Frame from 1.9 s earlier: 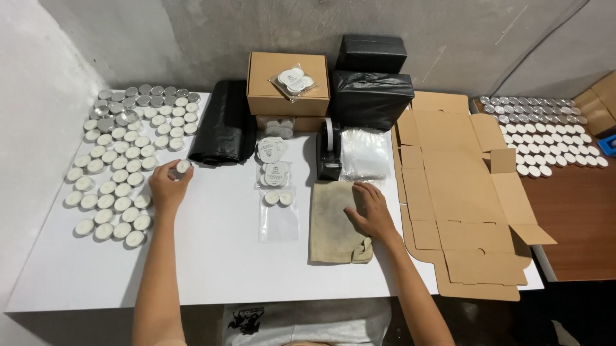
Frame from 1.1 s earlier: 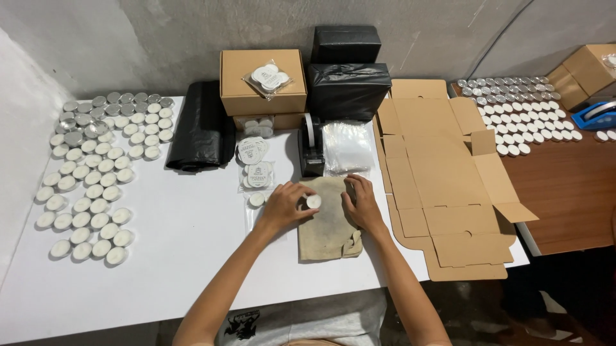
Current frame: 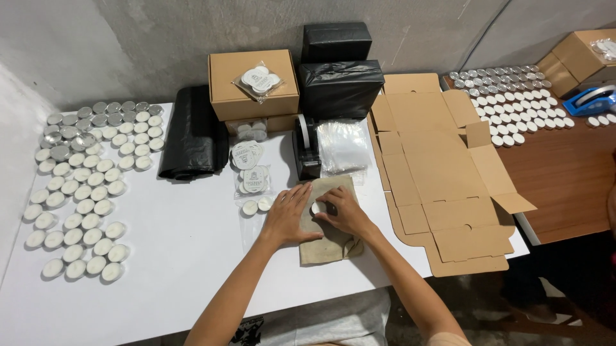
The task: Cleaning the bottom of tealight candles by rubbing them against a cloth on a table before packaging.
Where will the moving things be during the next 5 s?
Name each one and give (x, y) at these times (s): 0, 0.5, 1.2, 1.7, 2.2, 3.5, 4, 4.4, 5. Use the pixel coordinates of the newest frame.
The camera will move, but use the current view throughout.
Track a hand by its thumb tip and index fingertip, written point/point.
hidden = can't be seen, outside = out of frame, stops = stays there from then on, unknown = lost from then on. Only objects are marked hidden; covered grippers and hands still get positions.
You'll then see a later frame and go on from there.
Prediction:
white tealight candle in a metal cup: (319, 208) (329, 222) (332, 220) (332, 219) (332, 220) (321, 193) (334, 225) (329, 192) (332, 231)
left hand: (324, 239)/(311, 188) (314, 218)/(313, 196) (260, 208)/(254, 197) (256, 217)/(247, 212) (295, 215)/(290, 196) (326, 252)/(304, 188) stops
right hand: (317, 214)/(317, 201) (326, 230)/(330, 215) (328, 227)/(333, 213) (328, 225)/(333, 212) (328, 226)/(334, 213) (321, 197)/(327, 189) (334, 233)/(337, 221) (330, 198)/(335, 190) (332, 241)/(333, 226)

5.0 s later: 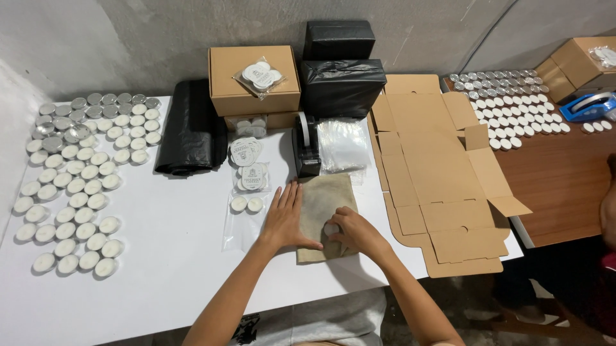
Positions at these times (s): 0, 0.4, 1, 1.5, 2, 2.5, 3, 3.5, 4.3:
white tealight candle in a metal cup: (331, 230) (322, 204) (337, 229) (336, 192) (336, 217) (334, 199) (341, 195) (340, 188) (341, 190)
right hand: (331, 240)/(332, 224) (321, 210)/(326, 200) (336, 236)/(340, 222) (335, 198)/(342, 190) (334, 225)/(340, 211) (335, 206)/(340, 199) (339, 200)/(345, 194) (338, 194)/(344, 186) (337, 196)/(349, 190)

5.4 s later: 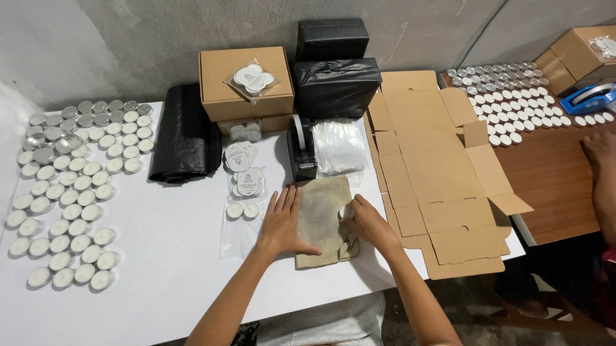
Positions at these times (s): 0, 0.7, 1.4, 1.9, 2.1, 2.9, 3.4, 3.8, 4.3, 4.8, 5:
white tealight candle in a metal cup: (345, 212) (345, 214) (343, 215) (335, 182) (337, 195) (330, 195) (326, 205) (329, 211) (324, 198) (327, 226) (321, 207)
right hand: (343, 221)/(350, 208) (343, 223)/(351, 213) (340, 227)/(346, 217) (331, 187)/(342, 182) (335, 203)/(342, 195) (327, 202)/(334, 193) (323, 212)/(329, 201) (327, 220)/(332, 208) (323, 208)/(329, 198) (327, 234)/(329, 222) (321, 215)/(325, 206)

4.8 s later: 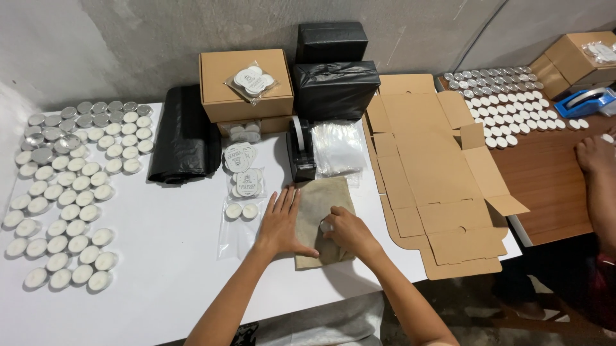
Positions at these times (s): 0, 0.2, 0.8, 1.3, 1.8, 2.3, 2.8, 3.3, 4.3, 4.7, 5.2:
white tealight candle in a metal cup: (326, 227) (320, 208) (319, 242) (317, 231) (304, 215) (313, 229) (313, 213) (319, 238) (316, 228) (314, 203) (316, 215)
left hand: (321, 258)/(300, 193) (316, 262)/(300, 194) (311, 264)/(297, 192) stops
right hand: (326, 235)/(328, 223) (320, 216)/(324, 207) (319, 255)/(323, 239) (317, 242)/(318, 227) (301, 224)/(305, 212) (311, 242)/(313, 223) (309, 222)/(316, 209) (317, 250)/(321, 233) (314, 239)/(320, 225) (312, 212)/(320, 201) (315, 224)/(321, 211)

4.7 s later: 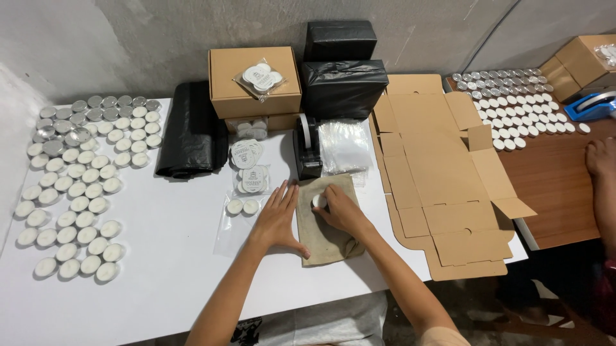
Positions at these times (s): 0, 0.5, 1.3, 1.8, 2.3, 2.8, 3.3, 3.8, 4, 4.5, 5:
white tealight candle in a metal cup: (319, 201) (320, 213) (326, 221) (322, 209) (322, 206) (326, 219) (323, 198) (326, 219) (321, 203) (327, 227) (324, 207)
right hand: (316, 210)/(325, 200) (319, 222)/(326, 209) (322, 231)/(331, 218) (321, 219)/(329, 206) (319, 216)/(328, 204) (325, 227)/(333, 215) (319, 205)/(330, 197) (324, 226)/(333, 215) (318, 211)/(328, 200) (325, 237)/(331, 225) (322, 216)/(330, 205)

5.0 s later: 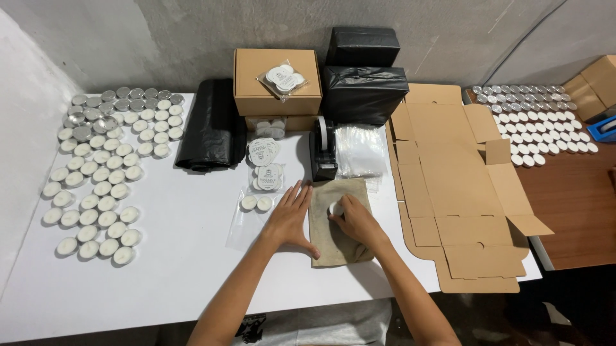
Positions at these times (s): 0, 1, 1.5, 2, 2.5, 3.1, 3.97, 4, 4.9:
white tealight candle in a metal cup: (336, 209) (338, 231) (333, 201) (337, 229) (334, 206) (333, 212) (333, 212) (333, 211) (335, 230)
right hand: (333, 217)/(341, 207) (337, 242)/(343, 229) (329, 211)/(337, 200) (335, 240)/(341, 228) (333, 214)/(337, 199) (331, 221)/(331, 203) (329, 220)/(331, 205) (330, 218)/(331, 203) (335, 237)/(332, 220)

